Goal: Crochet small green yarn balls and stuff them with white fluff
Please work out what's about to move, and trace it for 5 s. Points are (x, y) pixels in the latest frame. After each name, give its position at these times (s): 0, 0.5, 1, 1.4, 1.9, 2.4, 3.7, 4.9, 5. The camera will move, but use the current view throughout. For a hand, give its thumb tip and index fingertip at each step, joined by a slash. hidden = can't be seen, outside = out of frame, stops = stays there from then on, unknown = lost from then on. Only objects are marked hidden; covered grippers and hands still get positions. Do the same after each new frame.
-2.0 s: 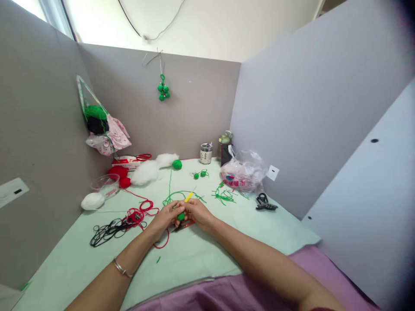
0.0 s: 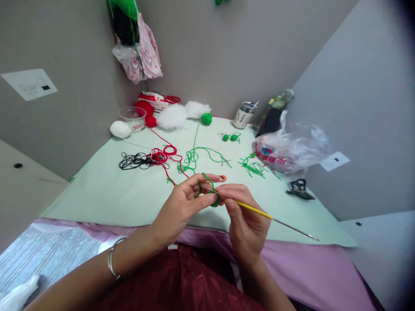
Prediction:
small green crochet piece: (215, 200) (211, 198) (213, 199) (211, 197) (211, 198) (211, 197) (211, 200) (207, 201) (206, 201)
yellow-handled crochet hook: (254, 210) (248, 208) (261, 205) (266, 207) (268, 205) (269, 204) (264, 209) stops
left hand: (218, 194)/(220, 180) (216, 196)/(219, 181) (217, 195)/(216, 186) (214, 192)/(213, 187) (215, 191)/(214, 189) (214, 190)/(214, 189) (216, 193)/(215, 191) (213, 192)/(211, 190) (213, 192)/(211, 190)
right hand: (224, 198)/(219, 194) (222, 195)/(214, 192) (232, 194)/(224, 192) (240, 194)/(231, 192) (241, 194)/(231, 194) (241, 194)/(231, 194) (236, 196)/(227, 196) (239, 199)/(229, 199) (238, 200)/(227, 200)

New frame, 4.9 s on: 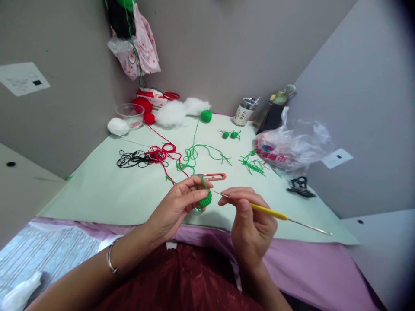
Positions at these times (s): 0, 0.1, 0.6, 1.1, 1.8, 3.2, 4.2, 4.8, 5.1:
small green crochet piece: (206, 200) (205, 200) (205, 201) (205, 202) (208, 204) (214, 206) (213, 207) (212, 201) (230, 200)
yellow-handled crochet hook: (267, 211) (266, 210) (264, 210) (265, 210) (268, 213) (261, 202) (264, 200) (237, 206) (254, 195)
tangled green yarn strand: (189, 158) (189, 158) (189, 158) (189, 158) (189, 158) (189, 158) (189, 158) (191, 158) (179, 167)
left hand: (212, 191)/(210, 189) (212, 190)/(210, 188) (212, 191)/(210, 192) (212, 192)/(210, 193) (215, 192)/(212, 196) (221, 203)/(221, 185) (221, 202)/(223, 184) (216, 192)/(211, 163) (209, 157)/(210, 159)
right hand: (239, 197)/(228, 198) (238, 198)/(226, 199) (237, 198)/(225, 200) (237, 198)/(225, 200) (236, 200)/(225, 202) (240, 194)/(229, 198) (240, 192)/(230, 193) (217, 194)/(215, 191) (232, 192)/(234, 191)

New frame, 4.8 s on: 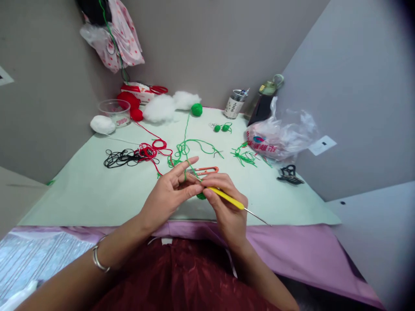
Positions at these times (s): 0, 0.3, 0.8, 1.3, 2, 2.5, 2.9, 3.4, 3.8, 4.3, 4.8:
small green crochet piece: (202, 194) (220, 193) (222, 190) (224, 187) (221, 185) (211, 190) (209, 189) (211, 189) (207, 187) (200, 185) (206, 191)
yellow-handled crochet hook: (227, 198) (243, 186) (244, 182) (246, 179) (251, 183) (247, 200) (242, 214) (248, 223) (253, 185) (249, 215) (251, 188)
tangled green yarn strand: (180, 153) (167, 163) (146, 118) (116, 141) (131, 155) (131, 155) (131, 155) (131, 155) (131, 155) (131, 155) (138, 160)
left hand: (206, 186)/(201, 157) (197, 151)/(199, 153) (165, 92)/(164, 97) (167, 109)/(172, 107) (198, 173)/(207, 184) (215, 195)/(215, 159) (213, 196)/(210, 157) (214, 192)/(214, 159) (210, 187)/(210, 158) (209, 187)/(209, 173) (209, 186)/(212, 164)
right hand: (207, 188)/(204, 185) (222, 184)/(224, 183) unknown

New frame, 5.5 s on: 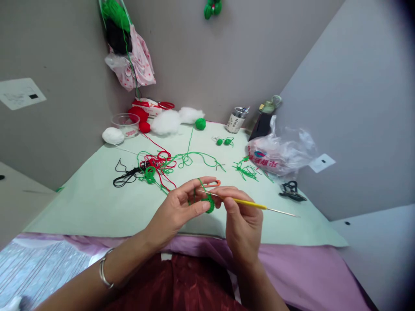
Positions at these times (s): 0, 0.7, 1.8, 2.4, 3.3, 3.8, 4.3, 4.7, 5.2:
small green crochet piece: (209, 204) (201, 200) (204, 202) (203, 201) (205, 203) (207, 204) (211, 208) (216, 209) (214, 211)
yellow-handled crochet hook: (250, 204) (258, 208) (259, 198) (261, 203) (258, 223) (255, 203) (251, 197) (256, 211) (252, 205)
left hand: (213, 202)/(217, 179) (207, 201)/(214, 183) (212, 203)/(216, 182) (209, 203)/(216, 181) (209, 197)/(214, 179) (212, 203)/(216, 178) (215, 208)/(219, 181) (215, 204)/(213, 168) (218, 211)/(207, 168)
right hand: (226, 195)/(219, 194) (230, 202)/(220, 202) (238, 194)/(228, 196) (234, 198)/(222, 200) (229, 208)/(220, 202) (231, 198)/(222, 198) (234, 195)/(226, 194) (225, 202)/(220, 199) (227, 200)/(220, 201)

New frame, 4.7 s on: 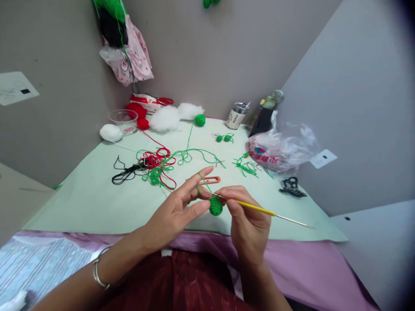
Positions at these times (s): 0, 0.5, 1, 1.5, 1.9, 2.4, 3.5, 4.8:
small green crochet piece: (216, 206) (214, 209) (205, 201) (210, 205) (208, 201) (210, 204) (202, 201) (209, 205)
yellow-handled crochet hook: (256, 208) (253, 202) (259, 193) (237, 245) (254, 203) (255, 196) (260, 216) (254, 203)
tangled green yarn strand: (155, 175) (155, 175) (155, 175) (161, 181) (164, 184) stops
left hand: (214, 201)/(212, 165) (218, 208)/(207, 164) (212, 201)/(206, 166) (213, 200)/(210, 173) (212, 199)/(213, 173) (211, 198)/(217, 179) (205, 200)/(206, 203) (215, 203)/(218, 179)
right hand: (225, 199)/(220, 195) (227, 197)/(219, 197) (239, 192)/(227, 197) (217, 209)/(208, 203) (226, 195)/(217, 194) (232, 192)/(222, 195) (226, 205)/(215, 206) (230, 197)/(220, 199)

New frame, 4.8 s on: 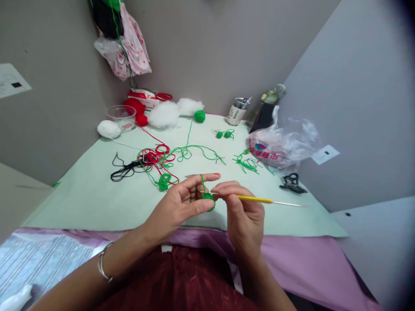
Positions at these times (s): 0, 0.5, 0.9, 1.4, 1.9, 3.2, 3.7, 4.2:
yellow-handled crochet hook: (255, 200) (254, 185) (253, 197) (256, 193) (264, 204) (265, 196) (258, 217) (256, 189)
tangled green yarn strand: (164, 181) (164, 181) (164, 181) (164, 181) (164, 181) (167, 182) (174, 186) (173, 185)
left hand: (214, 199)/(217, 175) (209, 202)/(221, 178) (217, 202)/(215, 165) (214, 199)/(215, 169) (208, 199)/(213, 171) (213, 196)/(217, 172) (215, 191)/(221, 178) (214, 200)/(219, 177)
right hand: (230, 193)/(220, 195) (240, 185)/(230, 193) (228, 196)/(219, 196) (234, 189)/(226, 191) (234, 197)/(224, 200) (237, 192)/(228, 196) (230, 199)/(222, 193) (237, 187)/(226, 192)

